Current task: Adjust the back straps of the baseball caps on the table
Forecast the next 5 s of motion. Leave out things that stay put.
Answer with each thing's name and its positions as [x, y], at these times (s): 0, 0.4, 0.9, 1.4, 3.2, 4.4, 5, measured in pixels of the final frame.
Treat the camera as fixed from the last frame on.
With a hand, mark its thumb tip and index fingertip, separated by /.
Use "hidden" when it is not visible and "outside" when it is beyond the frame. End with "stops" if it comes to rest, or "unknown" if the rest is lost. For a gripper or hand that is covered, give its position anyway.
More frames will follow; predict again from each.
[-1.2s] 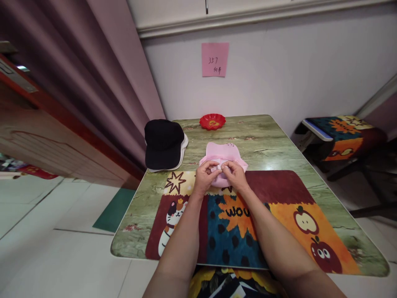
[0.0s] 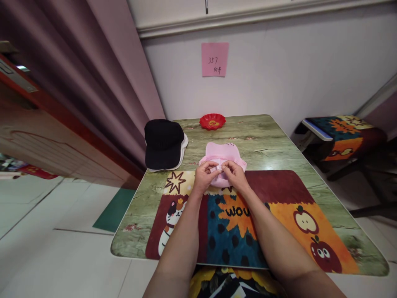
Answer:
left hand: [223, 172]/[218, 167] [222, 171]/[218, 166] [222, 172]/[219, 166] [223, 173]/[219, 167] [216, 168]/[215, 162] [214, 169]/[216, 170] [218, 170]/[217, 172]

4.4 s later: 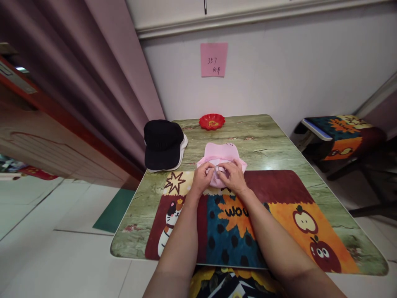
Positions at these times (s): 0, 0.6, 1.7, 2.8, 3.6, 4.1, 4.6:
left hand: [213, 169]/[216, 170] [217, 170]/[216, 172] [215, 170]/[214, 170] [216, 170]/[215, 172] [213, 171]/[213, 173] [208, 167]/[205, 163] [198, 170]/[206, 162]
right hand: [219, 171]/[217, 169] [219, 170]/[219, 173] [218, 170]/[217, 169] [218, 171]/[217, 169] [217, 172]/[217, 169] [221, 168]/[223, 160] [249, 165]/[243, 154]

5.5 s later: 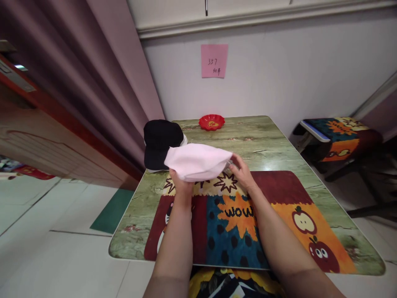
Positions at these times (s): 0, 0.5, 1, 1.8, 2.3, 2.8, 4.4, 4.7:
pink baseball cap: [197, 161] [207, 152] [213, 162] [206, 158] [202, 166] [207, 165] hidden [268, 145]
left hand: [175, 159]/[179, 152] [186, 160]/[185, 154] [172, 161]/[189, 153] [171, 168]/[187, 156] [184, 164]/[192, 155] [198, 163]/[203, 160] [203, 166]/[206, 165] [204, 165]/[207, 165]
right hand: [227, 166]/[229, 153] [234, 159]/[234, 157] [242, 160]/[238, 157] [237, 166]/[232, 158] [232, 170]/[230, 164] [240, 160]/[240, 162] unknown

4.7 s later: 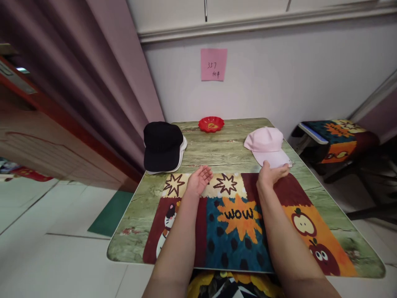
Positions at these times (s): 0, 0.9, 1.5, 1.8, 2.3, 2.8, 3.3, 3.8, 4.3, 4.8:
black baseball cap: [163, 146] [163, 146] [163, 146] [163, 146] [163, 146] [163, 143] [167, 130] [216, 146] [236, 153] [234, 151]
left hand: [203, 167]/[206, 167] [175, 168]/[171, 173] [176, 169]/[172, 169] [175, 168]/[169, 171] [176, 169]/[171, 169] [173, 160]/[172, 165] [176, 159]/[172, 162] [194, 162]/[189, 164] [216, 175]/[212, 173] [219, 175]/[215, 172]
right hand: [265, 162]/[287, 164] [249, 162]/[251, 157] [248, 163]/[249, 158] [247, 163]/[248, 159] [246, 163]/[246, 160] [246, 162]/[244, 160] [241, 162]/[239, 161] [250, 155]/[239, 155] [247, 156]/[242, 153] [247, 155]/[239, 153]

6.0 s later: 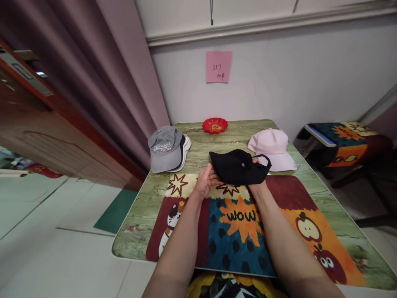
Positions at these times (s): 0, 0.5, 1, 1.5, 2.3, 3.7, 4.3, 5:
black baseball cap: [239, 167] [228, 165] [221, 164] [216, 164] stops
left hand: [212, 164]/[218, 168] [215, 172]/[209, 163] [212, 174]/[214, 156] [207, 176]/[208, 162] [209, 172]/[211, 168] [215, 170]/[220, 168] [209, 164]/[210, 165] [210, 165]/[210, 166]
right hand: [262, 159]/[254, 163] [242, 162]/[243, 160] [238, 164]/[237, 156] [233, 168]/[233, 165] [244, 161]/[238, 170] [223, 172]/[230, 177] [238, 161]/[240, 155] [249, 157]/[246, 158]

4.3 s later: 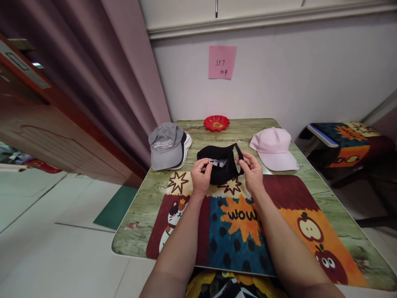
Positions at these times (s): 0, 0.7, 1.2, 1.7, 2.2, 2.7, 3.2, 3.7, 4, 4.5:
left hand: [211, 163]/[212, 163] [211, 164]/[212, 165] [216, 167]/[217, 166] [216, 166]/[218, 165] [220, 170]/[222, 167] [219, 169]/[219, 161] [225, 172]/[226, 166] [224, 169]/[221, 163] stops
right hand: [240, 160]/[242, 154] [252, 155]/[248, 156] [231, 168]/[230, 175] [230, 167]/[231, 173] [223, 172]/[224, 172] [229, 166]/[234, 171] [226, 169]/[229, 172] [228, 165]/[225, 172] stops

